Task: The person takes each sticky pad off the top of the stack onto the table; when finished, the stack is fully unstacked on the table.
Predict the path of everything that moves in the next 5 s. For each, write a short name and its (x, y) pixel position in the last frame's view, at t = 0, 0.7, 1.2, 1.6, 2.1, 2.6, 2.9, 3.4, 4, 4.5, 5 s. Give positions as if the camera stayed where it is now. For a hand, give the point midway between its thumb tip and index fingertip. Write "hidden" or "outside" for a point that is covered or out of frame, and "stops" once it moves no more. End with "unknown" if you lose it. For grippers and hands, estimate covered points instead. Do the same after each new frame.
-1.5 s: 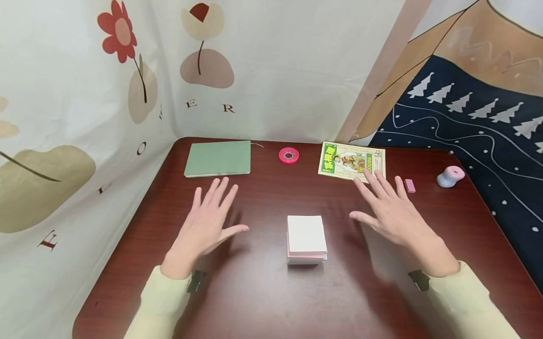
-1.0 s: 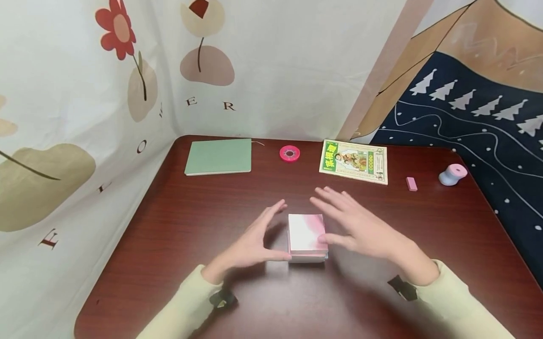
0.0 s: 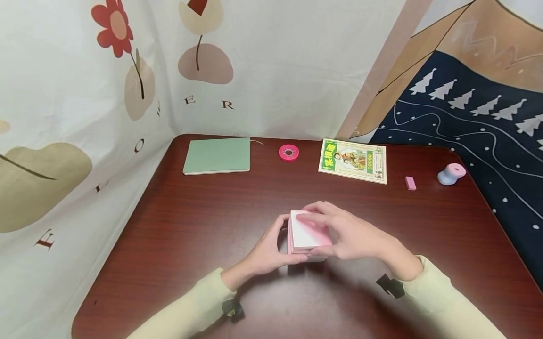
pale pink sticky pad: (310, 229) (321, 190) stops
pale pink sticky pad: hidden (308, 234) (308, 234) (308, 234) (308, 235) (309, 235) (332, 211) (347, 197) stops
right hand: (297, 235) (311, 193) (307, 198) (306, 189) (292, 239) (294, 242) (315, 215) (335, 201) (334, 201) (304, 214) (287, 244)

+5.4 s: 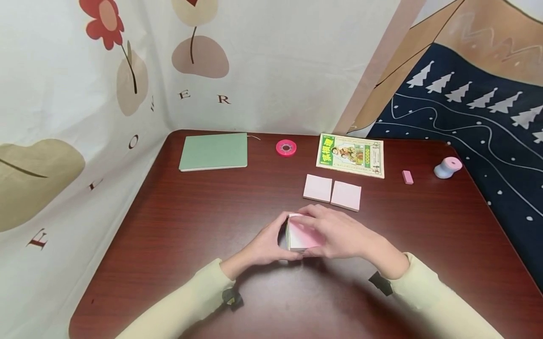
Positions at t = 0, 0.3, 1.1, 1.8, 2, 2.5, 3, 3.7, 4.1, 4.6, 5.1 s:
pink sticky pad: (306, 231) (326, 216) (377, 200) stops
blue sticky pad: hidden (307, 234) (307, 234) (307, 234) (307, 234) (307, 234) (311, 233) (408, 206) (409, 209) stops
right hand: (289, 238) (310, 222) (363, 202) (361, 202) (349, 198) (290, 238) (294, 239) (390, 208) (393, 211) (392, 212) (373, 205)

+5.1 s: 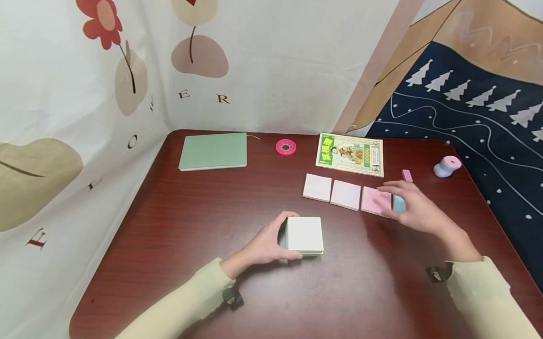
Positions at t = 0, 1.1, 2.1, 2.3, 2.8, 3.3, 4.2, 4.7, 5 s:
green sticky pad: (305, 234) (306, 235) (441, 214) stops
pale yellow sticky pad: hidden hidden (304, 235) (304, 235) (304, 235) (304, 235) (302, 234) (305, 235) (318, 232)
right hand: (373, 204) (291, 241) (428, 215) (429, 218) (428, 219) (415, 210) (296, 241) (297, 243) (311, 239)

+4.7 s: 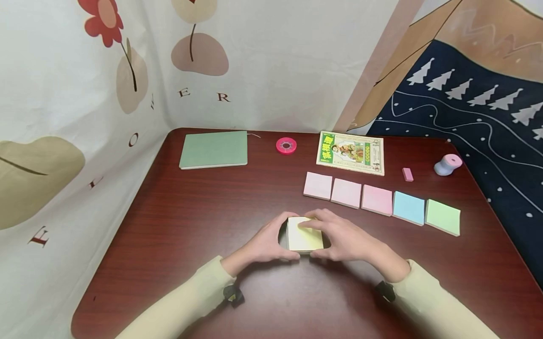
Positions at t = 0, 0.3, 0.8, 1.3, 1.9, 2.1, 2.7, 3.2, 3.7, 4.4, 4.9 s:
pale yellow sticky pad: (305, 234) (319, 230) (347, 227) (343, 223) stops
yellow sticky pad: hidden (303, 235) (303, 235) (303, 235) (303, 235) (303, 235) (308, 234) (356, 218) (376, 228) stops
right hand: (298, 242) (312, 237) (340, 232) (335, 229) (309, 233) (296, 241) (293, 241) (341, 224) (363, 233) (362, 232) (324, 238)

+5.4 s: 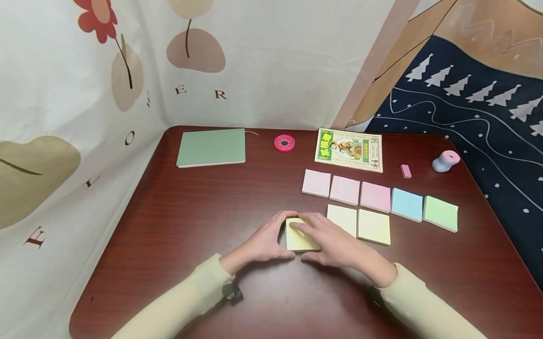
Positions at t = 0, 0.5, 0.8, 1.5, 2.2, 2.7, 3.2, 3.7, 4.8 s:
yellow sticky pad: (301, 234) (309, 233) (348, 224) (408, 234) stops
blue sticky pad: hidden (300, 235) (300, 235) (300, 235) (300, 235) (300, 235) (301, 236) (317, 234) (444, 247)
right hand: (288, 242) (296, 238) (333, 229) (395, 238) (394, 238) (324, 237) (290, 243) (309, 239) (436, 253)

